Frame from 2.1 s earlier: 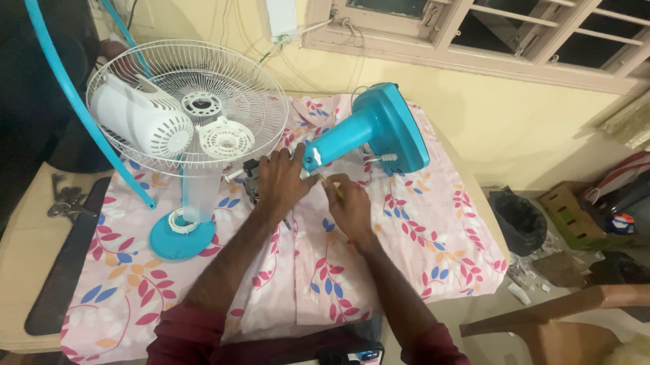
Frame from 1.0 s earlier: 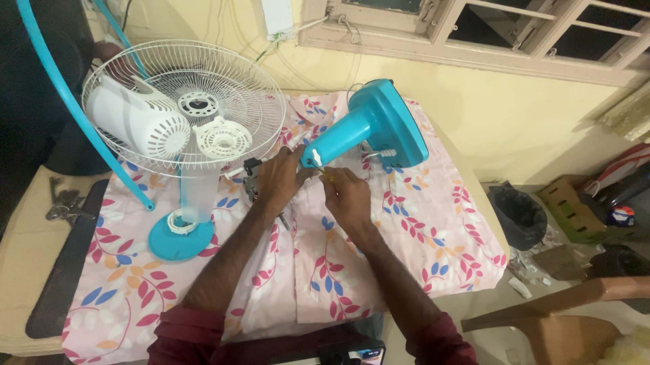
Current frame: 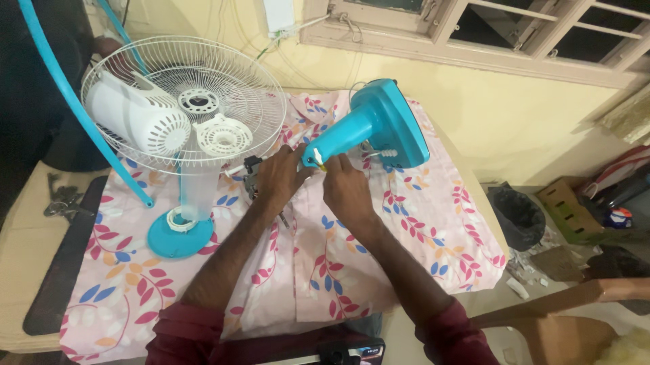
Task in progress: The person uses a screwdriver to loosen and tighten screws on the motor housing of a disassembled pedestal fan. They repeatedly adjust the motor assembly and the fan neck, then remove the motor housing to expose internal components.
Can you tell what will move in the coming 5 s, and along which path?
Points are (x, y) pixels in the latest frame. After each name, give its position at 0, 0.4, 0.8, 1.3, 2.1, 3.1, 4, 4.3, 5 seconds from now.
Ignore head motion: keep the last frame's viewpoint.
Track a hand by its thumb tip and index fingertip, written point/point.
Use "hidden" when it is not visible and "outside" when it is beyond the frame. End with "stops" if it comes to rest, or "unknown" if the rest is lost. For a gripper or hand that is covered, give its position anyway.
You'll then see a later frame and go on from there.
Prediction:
right hand: (331, 175)/(330, 166) (321, 170)/(331, 173) (327, 173)/(331, 168) (316, 173)/(334, 166) (331, 176)/(331, 163) (319, 167)/(330, 167) stops

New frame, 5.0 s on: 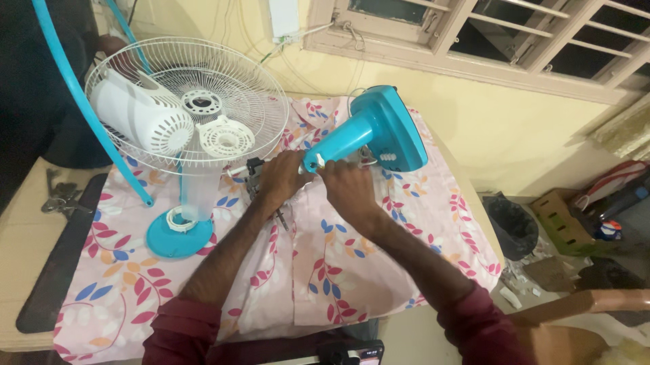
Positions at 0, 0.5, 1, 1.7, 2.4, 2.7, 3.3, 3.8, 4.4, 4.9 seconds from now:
teal fan base with neck: (373, 129) (373, 129) (367, 119) (365, 118) (378, 139) (380, 143) (382, 146) (391, 153) (404, 153) (401, 150)
grey metal fan motor: (255, 179) (254, 178) (254, 178) (254, 178) (255, 179) (255, 178) (274, 189) (280, 188) (296, 184) (294, 184)
yellow-handled screwdriver: (319, 169) (325, 177) (321, 170) (356, 162) (372, 153) (375, 156) (376, 162) (386, 170) (402, 169) (385, 166)
left hand: (314, 177)/(306, 159) (313, 174)/(305, 152) (313, 171)/(303, 156) (314, 171)/(301, 155) (315, 179)/(305, 154) (316, 179)/(306, 157) (273, 218)/(274, 173) (278, 207)/(280, 173) (296, 188)/(297, 164) (298, 169)/(289, 185)
right hand: (326, 173)/(332, 174) (323, 184)/(334, 182) (322, 178)/(327, 180) (349, 176)/(348, 176) (343, 152)/(353, 147) (341, 151)/(355, 153) (343, 155)/(356, 151) (350, 160)/(367, 166) (368, 155)/(380, 159) (357, 155)/(362, 154)

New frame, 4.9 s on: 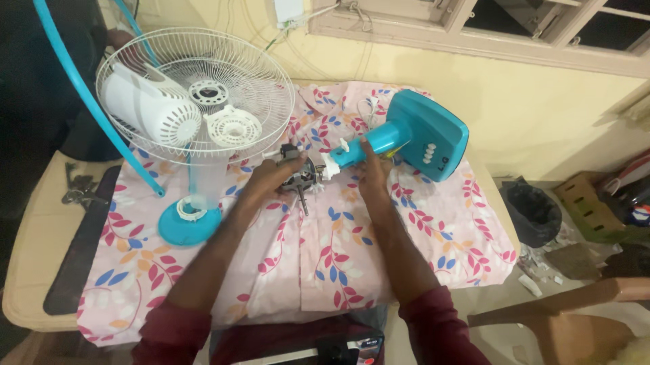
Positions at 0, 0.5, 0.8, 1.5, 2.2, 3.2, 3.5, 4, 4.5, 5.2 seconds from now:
teal fan base with neck: (409, 135) (421, 136) (416, 130) (410, 132) (412, 132) (408, 131) (410, 126) (425, 131) (434, 128) (420, 124)
grey metal fan motor: (299, 172) (305, 156) (302, 159) (302, 156) (302, 158) (301, 165) (302, 164) (310, 151) (306, 137) (306, 148)
left hand: (302, 157)/(295, 174) (300, 151)/(292, 150) (303, 154)/(298, 154) (301, 159)/(292, 148) (307, 168)/(290, 151) (308, 162)/(305, 161) (307, 160)/(303, 162) (325, 168)/(317, 150) (320, 158)/(301, 120) (312, 176)/(301, 131)
right hand: (363, 142)/(369, 141) (377, 141)/(377, 139) (374, 139)/(374, 135) (359, 144)/(339, 152) (346, 156)/(345, 157) (375, 136)/(373, 138) (384, 135)/(379, 132) (396, 118)/(385, 123) (412, 111)/(399, 115) (412, 122)/(397, 120)

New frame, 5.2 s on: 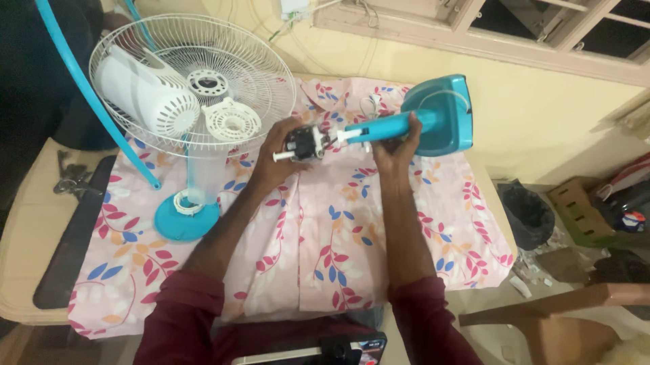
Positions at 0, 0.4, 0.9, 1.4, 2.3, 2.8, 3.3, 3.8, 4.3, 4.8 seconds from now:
teal fan base with neck: (422, 121) (418, 135) (417, 134) (415, 135) stops
grey metal fan motor: (306, 143) (302, 164) (305, 158) (304, 160) (301, 154) (299, 154) (299, 150) (299, 151) stops
yellow-handled screwdriver: hidden hidden hidden hidden (373, 135) (330, 125) (346, 147) (330, 164) (330, 166) (333, 161)
left hand: (311, 172)/(301, 126) (289, 178)/(305, 141) (310, 160)/(294, 145) (315, 148)/(303, 150) (299, 142)/(288, 138) (296, 143)/(286, 139) (303, 146)/(288, 140) (308, 156)/(284, 137) (307, 157)/(283, 134) (313, 185)/(286, 133)
right hand: (415, 118)/(399, 116) (408, 142)/(393, 130) (399, 144)/(396, 143) (398, 143)/(391, 142) (367, 139)/(360, 140) (323, 128)/(321, 124) (335, 152)/(333, 156) (320, 168)/(324, 175) (321, 172)/(321, 175) (323, 164)/(327, 172)

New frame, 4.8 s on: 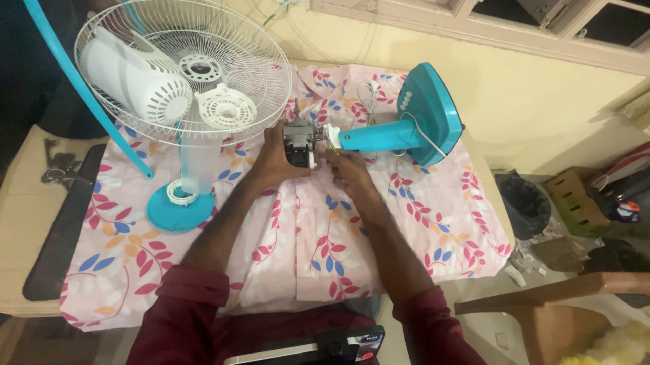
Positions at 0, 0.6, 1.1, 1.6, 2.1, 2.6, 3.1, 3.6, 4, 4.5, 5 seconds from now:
yellow-handled screwdriver: (333, 148) (332, 146) (334, 148) (332, 145) (352, 116) (359, 116) (356, 111) (350, 103) (343, 114) (343, 114) (367, 113)
right hand: (322, 150)/(326, 159) (323, 150)/(332, 165) (324, 152)/(332, 164) (324, 151)/(323, 156) (344, 155)/(355, 122) (343, 144)/(357, 120) (342, 147)/(356, 115) (324, 136)/(342, 116) (338, 146)/(345, 124) (341, 148)/(347, 128) (370, 144)/(368, 126)

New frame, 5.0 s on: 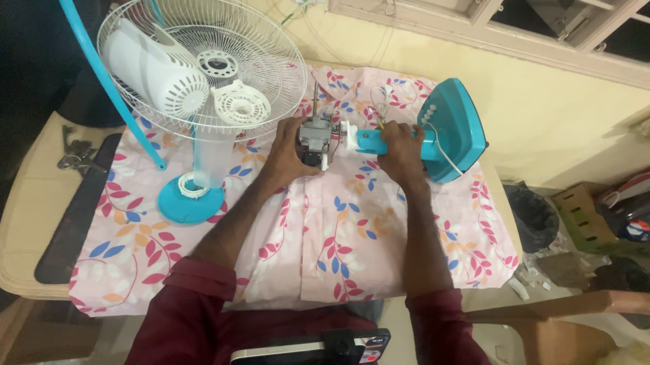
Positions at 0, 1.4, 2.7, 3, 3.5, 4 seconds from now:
teal fan base with neck: (435, 137) (420, 116) (420, 116) (420, 116) (420, 116) (426, 124)
yellow-handled screwdriver: (382, 120) (364, 148) (365, 150) (365, 151) (363, 151) (354, 132)
right hand: (383, 150)/(382, 132) (338, 152)/(354, 159) (335, 157)/(356, 161) (336, 158)/(351, 160) (342, 155)/(357, 166) (353, 159)/(356, 135)

